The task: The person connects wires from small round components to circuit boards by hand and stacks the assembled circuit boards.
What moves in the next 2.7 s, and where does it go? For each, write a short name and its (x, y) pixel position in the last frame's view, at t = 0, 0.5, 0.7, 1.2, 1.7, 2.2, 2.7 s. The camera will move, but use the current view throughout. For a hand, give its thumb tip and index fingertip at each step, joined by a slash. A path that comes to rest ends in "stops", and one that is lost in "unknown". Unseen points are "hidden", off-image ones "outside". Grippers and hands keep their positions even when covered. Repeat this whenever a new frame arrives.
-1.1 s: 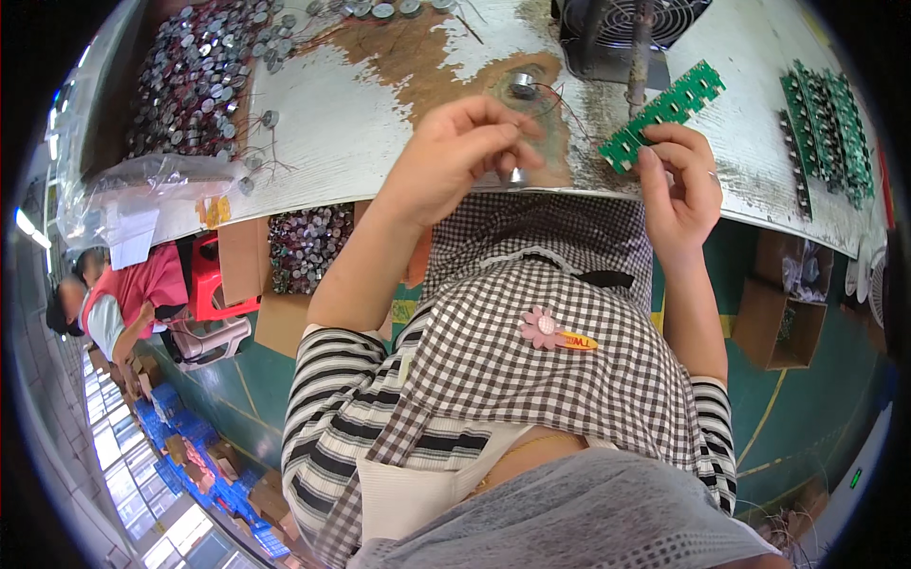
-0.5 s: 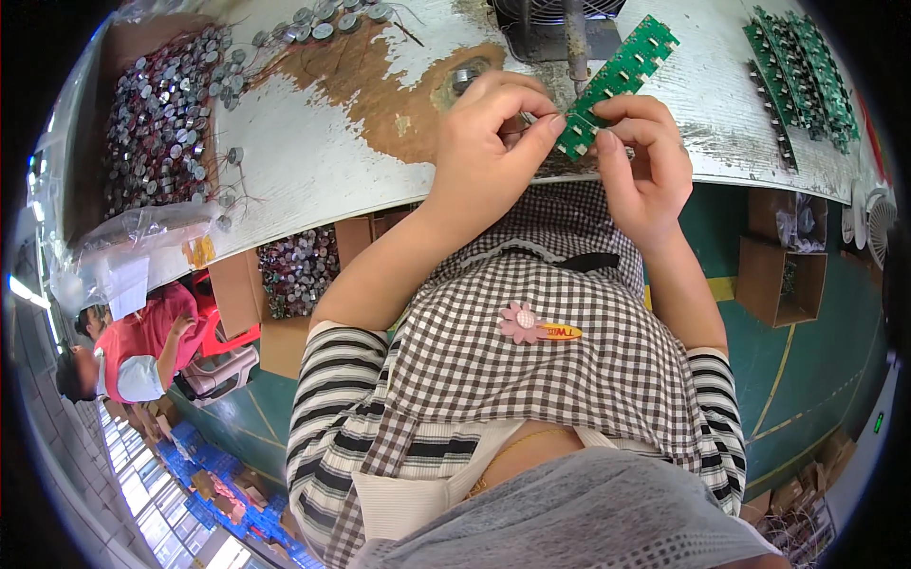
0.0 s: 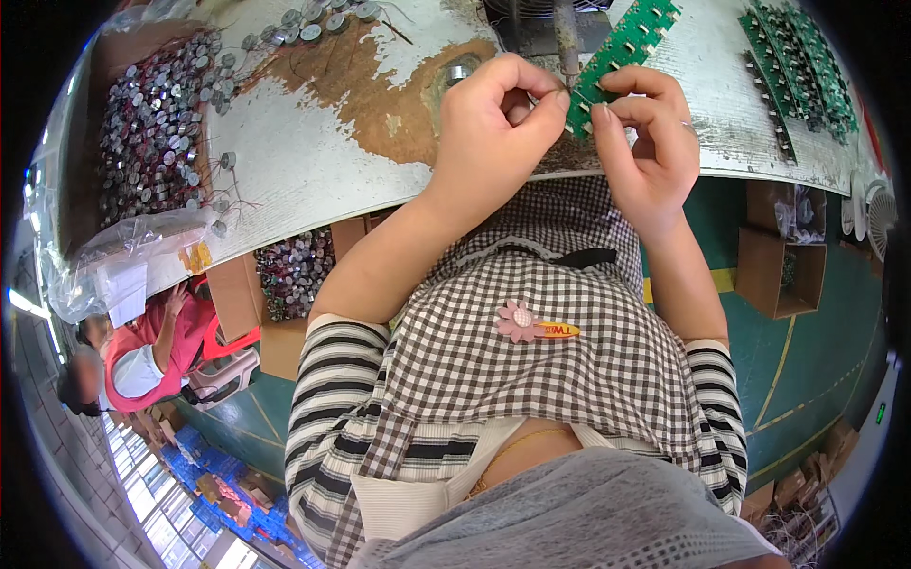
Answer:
green circuit board strip: (621, 60) (614, 78) (613, 64) (618, 97) (605, 102) (603, 105) (597, 98)
round silver component with wires: (518, 112) (514, 124) (518, 108) (537, 127) (467, 98) stops
left hand: (559, 104)/(549, 96) (557, 114)/(547, 107) (560, 99)/(549, 95) (572, 134)/(561, 122) (391, 17)/(363, 17) (375, 85)/(363, 66) (457, 134)/(465, 127)
right hand: (595, 113)/(611, 113) (597, 126)/(610, 128) (594, 109)/(608, 113) (623, 118)/(626, 119) (621, 110)/(622, 115) (620, 114)/(623, 118) (601, 123)/(611, 119)

